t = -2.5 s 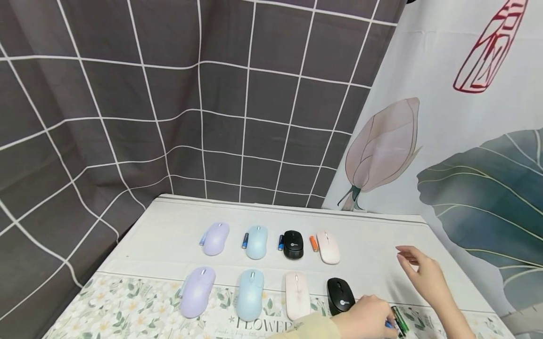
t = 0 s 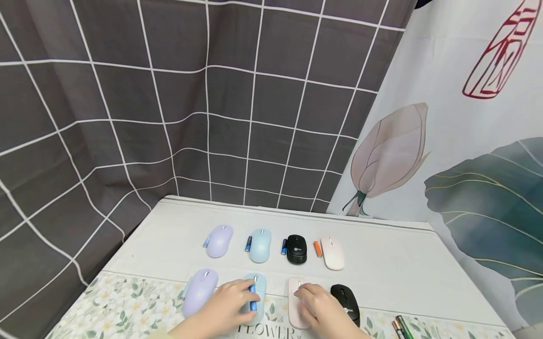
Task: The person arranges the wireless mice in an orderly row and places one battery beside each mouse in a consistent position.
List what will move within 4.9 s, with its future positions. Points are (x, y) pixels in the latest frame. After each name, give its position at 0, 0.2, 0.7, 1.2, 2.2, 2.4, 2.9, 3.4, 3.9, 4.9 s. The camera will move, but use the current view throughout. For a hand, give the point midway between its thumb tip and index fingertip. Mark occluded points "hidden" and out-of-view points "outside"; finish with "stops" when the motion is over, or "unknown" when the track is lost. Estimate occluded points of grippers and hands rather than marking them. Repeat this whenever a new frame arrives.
blue battery: (253, 299) (244, 298) (231, 291) (235, 292) stops
left hand: (263, 309) (253, 308) (240, 294) (243, 296) (243, 296) (240, 294) (238, 291) (274, 303) (305, 314) (355, 326)
right hand: (301, 302) (289, 304) (263, 294) (252, 298) (251, 299) (251, 300) (264, 296) (301, 268) (342, 253) (407, 262)

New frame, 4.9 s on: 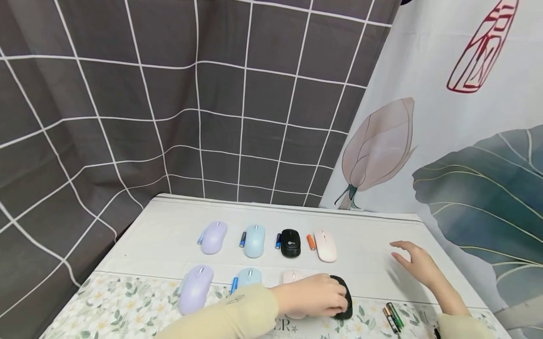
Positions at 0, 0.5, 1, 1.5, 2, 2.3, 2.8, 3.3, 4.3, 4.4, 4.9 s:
black and copper battery: (390, 320) (390, 320) hidden hidden hidden hidden hidden (353, 332) (297, 301) (292, 297) (276, 285)
left hand: (347, 315) (383, 327) (409, 333) (402, 337) outside outside outside outside (308, 310) (303, 306) (285, 291)
right hand: (397, 252) (415, 252) (419, 256) (418, 256) (411, 256) (405, 254) (386, 253) (374, 253) (338, 257) (337, 256) (306, 279)

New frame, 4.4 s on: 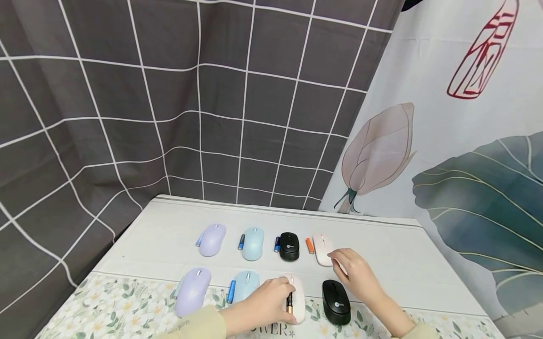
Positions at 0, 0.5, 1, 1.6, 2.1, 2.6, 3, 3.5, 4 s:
black and copper battery: (289, 301) (273, 288) (272, 286) (279, 289) (279, 292) (278, 292) (279, 298) (278, 290) (278, 290)
left hand: (300, 310) (283, 295) (279, 291) (284, 293) (285, 294) (281, 292) (288, 298) (330, 336) (349, 329)
right hand: (335, 260) (304, 283) (292, 300) (294, 301) (294, 301) (296, 299) (316, 283) (341, 267) (374, 257)

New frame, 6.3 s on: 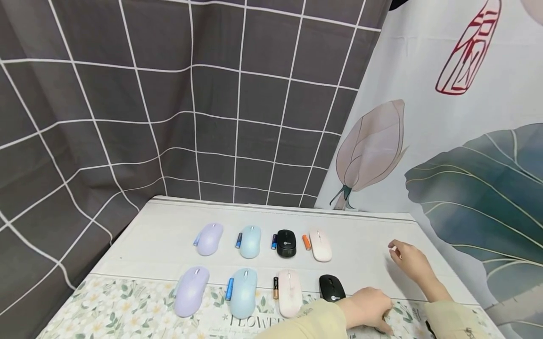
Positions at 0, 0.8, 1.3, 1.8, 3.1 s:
green battery: hidden (361, 303) (326, 288) (309, 284) hidden
right hand: (395, 252) (361, 250) (346, 258) (328, 279) (326, 286)

